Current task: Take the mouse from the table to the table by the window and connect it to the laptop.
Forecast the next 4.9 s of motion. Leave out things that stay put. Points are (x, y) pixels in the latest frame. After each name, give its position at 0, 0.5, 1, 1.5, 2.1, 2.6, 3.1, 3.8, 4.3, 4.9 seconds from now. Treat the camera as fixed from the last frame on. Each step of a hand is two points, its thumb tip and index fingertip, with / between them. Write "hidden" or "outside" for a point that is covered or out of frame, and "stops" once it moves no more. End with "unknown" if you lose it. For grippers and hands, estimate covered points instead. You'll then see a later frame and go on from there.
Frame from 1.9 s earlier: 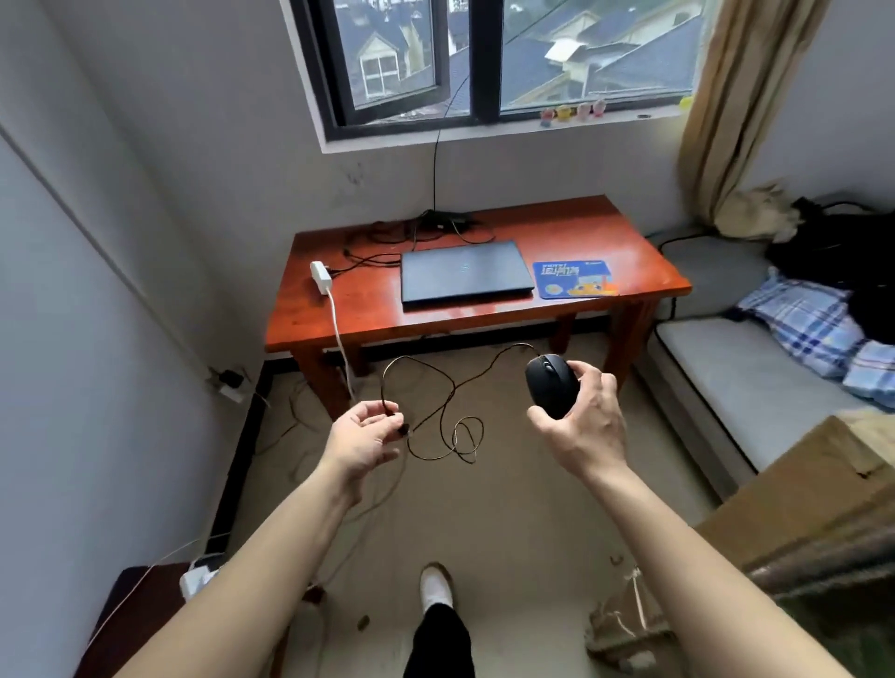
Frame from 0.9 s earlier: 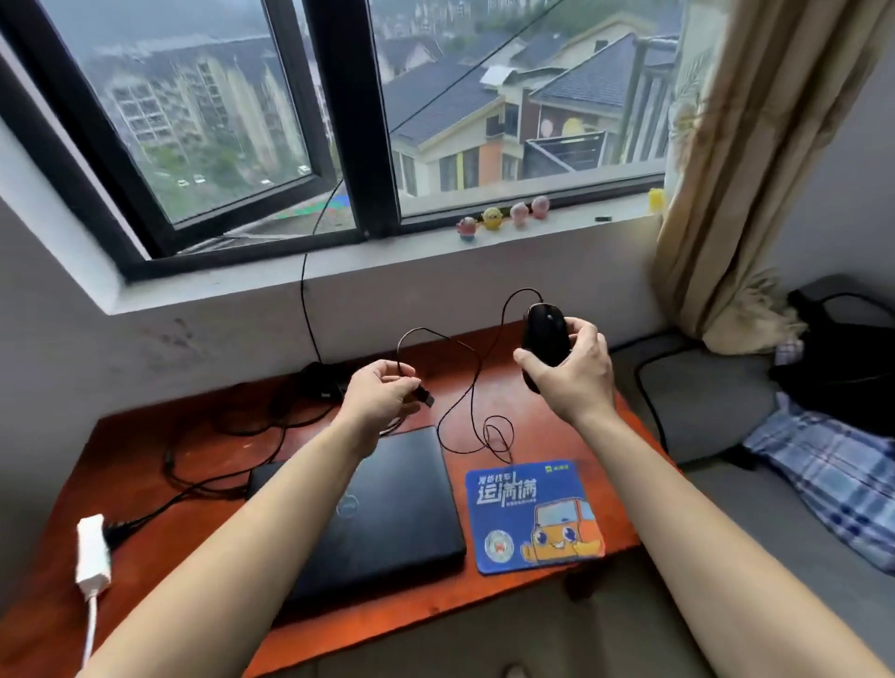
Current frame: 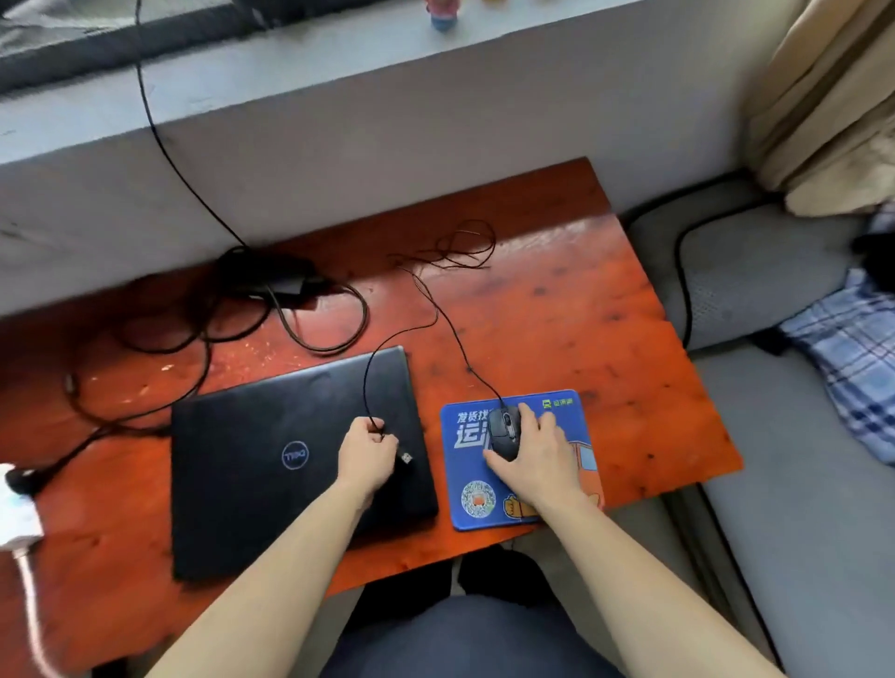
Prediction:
left hand: (390, 440)/(385, 427) (337, 412)/(329, 407) (205, 437)/(194, 449) (113, 425)/(118, 421) (122, 410)/(125, 410) (132, 430)/(134, 431) (110, 439)/(119, 444) (117, 464)/(118, 468) (132, 505)/(152, 480) (133, 492)/(133, 478)
right hand: (484, 448)/(524, 405) (485, 465)/(526, 415) (484, 460)/(528, 408) (361, 431)/(400, 395) (312, 382)/(312, 397) (350, 304)/(338, 303) (346, 302)/(373, 302) (209, 481)/(217, 443) (211, 481)/(221, 442) (211, 462)/(216, 423)

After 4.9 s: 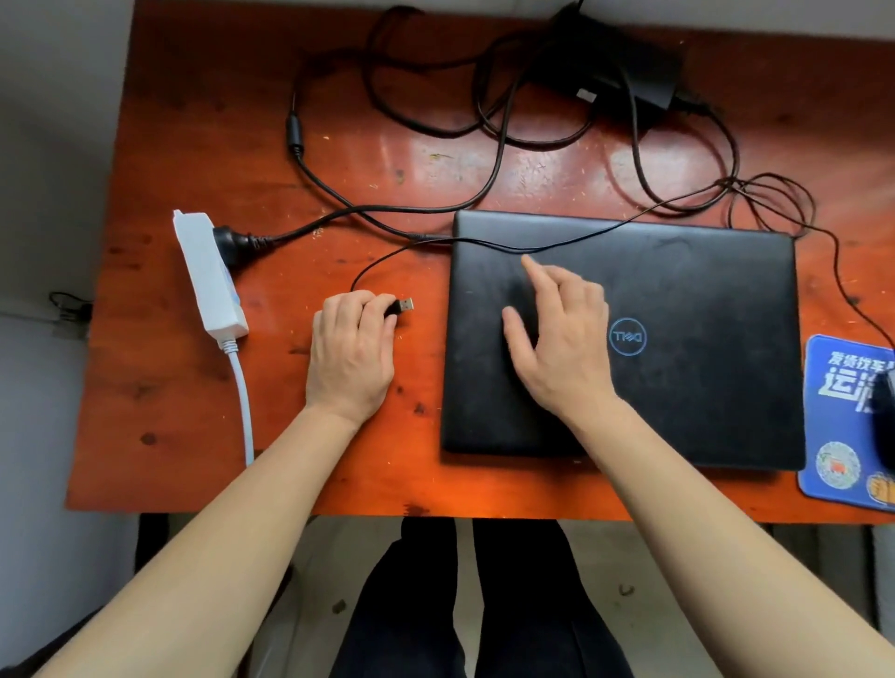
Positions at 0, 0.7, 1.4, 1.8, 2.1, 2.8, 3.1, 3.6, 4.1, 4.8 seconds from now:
left hand: (387, 315)/(383, 297) (385, 310)/(378, 291) (388, 311)/(381, 297) (393, 312)/(393, 295) (401, 314)/(403, 299) (415, 302)/(416, 294) (404, 297)/(410, 298) (410, 311)/(416, 315) (420, 323)/(414, 299) (432, 318)/(428, 300)
right hand: (515, 310)/(534, 257) (510, 220)/(498, 206) (473, 139)/(475, 138) (476, 255)/(501, 208) (479, 255)/(497, 205) stops

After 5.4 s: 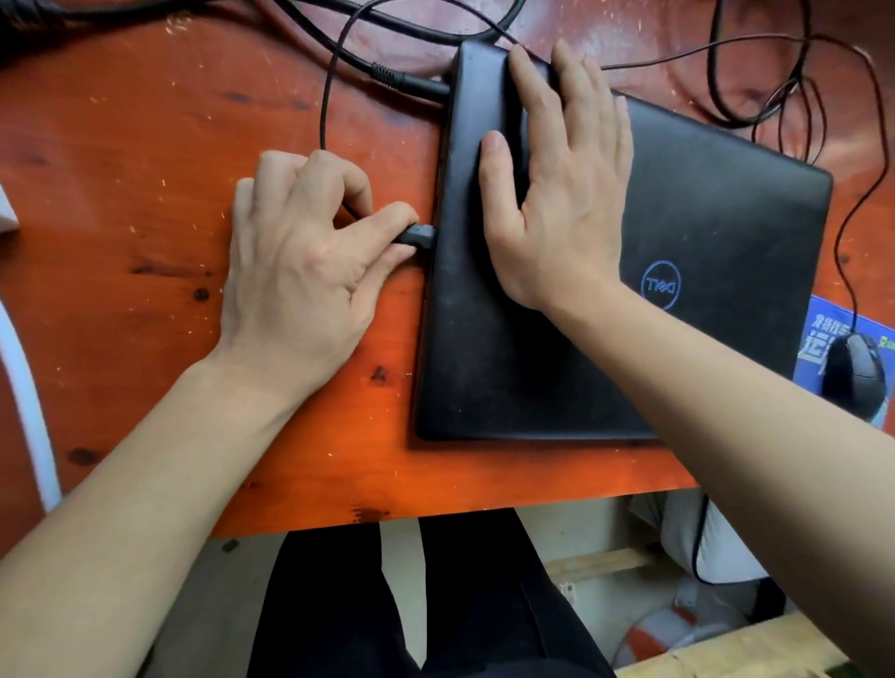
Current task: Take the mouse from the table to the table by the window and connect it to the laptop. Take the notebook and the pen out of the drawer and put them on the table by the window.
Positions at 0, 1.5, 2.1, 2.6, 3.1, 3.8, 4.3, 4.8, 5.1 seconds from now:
left hand: (399, 226)/(393, 209) (350, 344)/(304, 225) unknown
right hand: (503, 137)/(532, 56) (693, 351)/(715, 266) unknown

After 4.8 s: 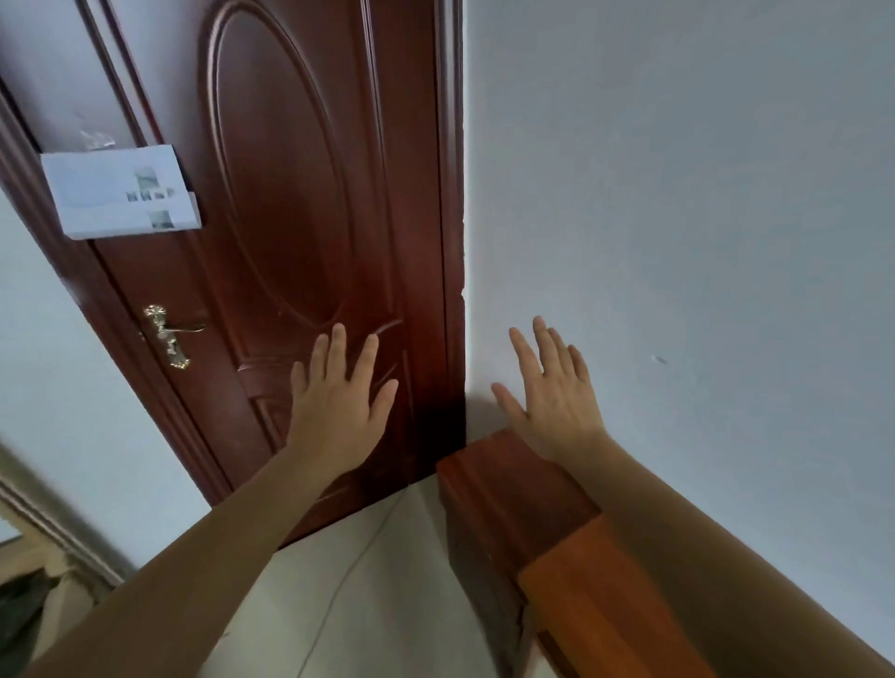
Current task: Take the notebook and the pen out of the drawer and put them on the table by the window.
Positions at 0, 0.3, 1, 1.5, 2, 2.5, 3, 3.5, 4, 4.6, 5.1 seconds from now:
gray ring-bound notebook: hidden hidden hidden hidden hidden hidden hidden (466, 544) (466, 544) (460, 540) (438, 563)
wooden drawer: hidden hidden hidden hidden hidden hidden (469, 524) (458, 535) (451, 536) (453, 538) (457, 526)
left hand: (390, 379)/(368, 338) (449, 347)/(440, 316) (502, 298)/(506, 276) (485, 345)/(498, 330) (461, 467)/(461, 438) (460, 492)/(436, 460) (456, 483)/(446, 474) (435, 510)/(426, 494) (431, 514)/(415, 491) (424, 502)/(428, 491) (423, 502)/(429, 490)
right hand: (500, 379)/(519, 329) (518, 344)/(537, 303) (554, 316)/(583, 289) (527, 380)/(564, 361) (491, 526)/(530, 526) (482, 578)/(518, 598) (488, 586)/(516, 610) (468, 589)/(491, 620) (466, 596)/(498, 633) (482, 562)/(468, 581) (455, 603)/(432, 610)

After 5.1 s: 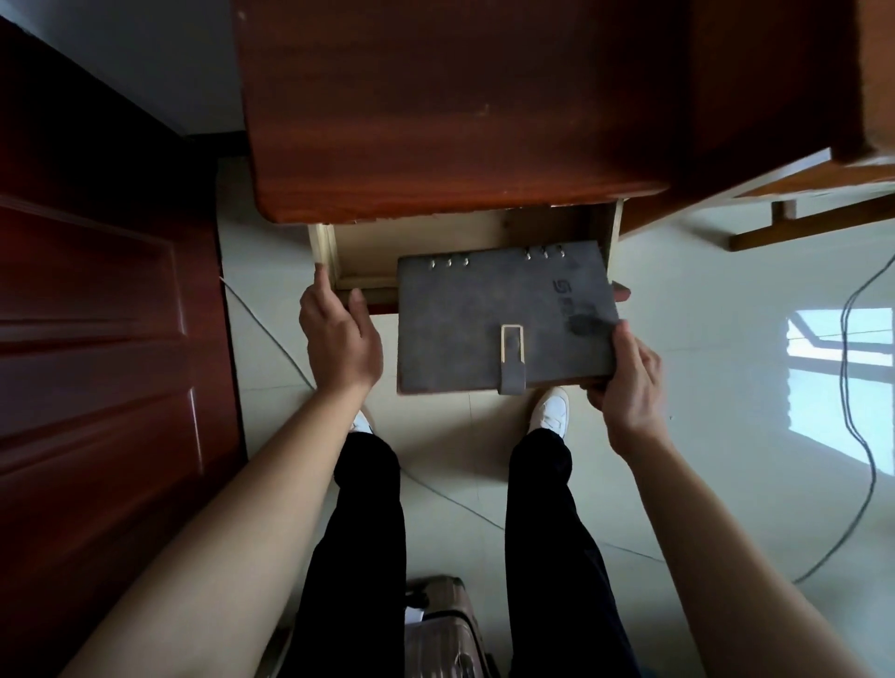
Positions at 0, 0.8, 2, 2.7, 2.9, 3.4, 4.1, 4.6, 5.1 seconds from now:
gray ring-bound notebook: (503, 317) (506, 108) (506, 108) (506, 108) (506, 108) (512, 107) (531, 133) hidden hidden
pen with black cap: hidden (515, 263) (508, 324) (514, 238) (534, 233) (521, 258) outside hidden hidden
wooden drawer: (454, 245) (459, 267) (466, 264) (437, 218) (437, 216) (437, 216) hidden hidden hidden
left hand: (353, 294)/(321, 268) (353, 296)/(320, 269) (355, 299)/(302, 319) (366, 257)/(342, 224) (373, 261)/(351, 228) (362, 250)/(350, 235) outside unknown
right hand: (623, 323)/(599, 366) (586, 205)/(586, 196) (505, 292)/(497, 308) (453, 239)/(496, 207) (488, 195)/(501, 208) (527, 185)/(517, 205) outside/(835, 54) unknown

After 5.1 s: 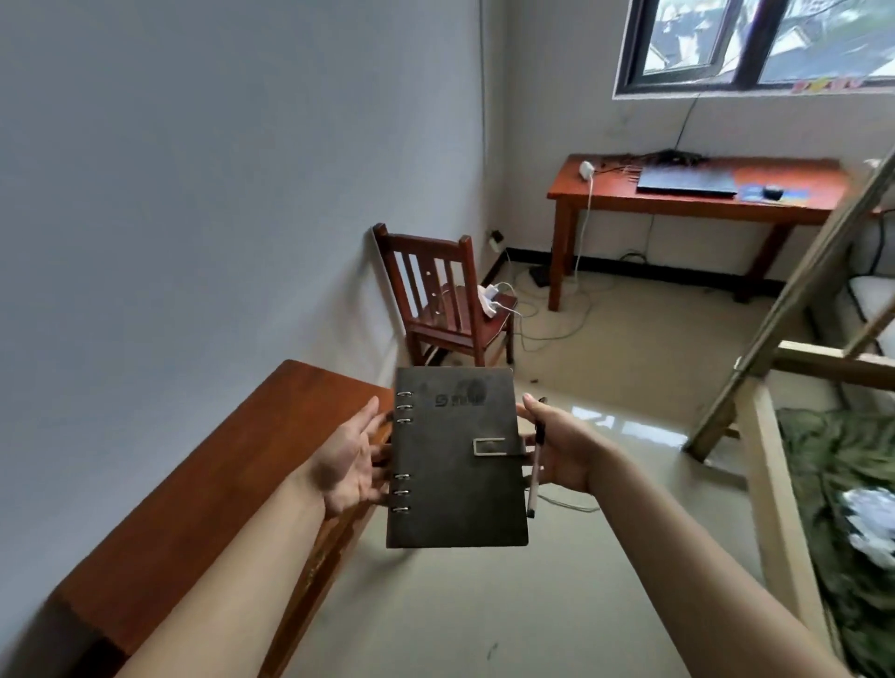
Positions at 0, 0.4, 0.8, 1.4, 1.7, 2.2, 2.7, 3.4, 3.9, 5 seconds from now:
gray ring-bound notebook: (456, 456) (524, 333) (590, 270) (674, 193) (701, 180) (758, 133) (814, 120) (813, 142) (802, 171) (806, 159)
pen with black cap: (536, 460) (584, 339) (640, 282) (719, 197) (737, 185) (791, 138) (843, 128) (836, 146) (818, 174) (787, 162)
left hand: (379, 399)/(405, 412) (475, 278)/(491, 295) (557, 220)/(569, 238) (648, 156)/(655, 169) (680, 146)/(684, 161) (740, 107)/(746, 117) (801, 97)/(808, 102) (796, 126)/(803, 135) (784, 154)/(788, 168) (739, 175)/(732, 174)
right hand: (524, 395)/(491, 414) (585, 291)/(561, 299) (652, 240)/(630, 248) (729, 163)/(708, 175) (748, 156)/(732, 165) (806, 112)/(790, 122) (855, 106)/(835, 115) (843, 131)/(831, 139) (825, 159)/(816, 173) (784, 162)/(778, 165)

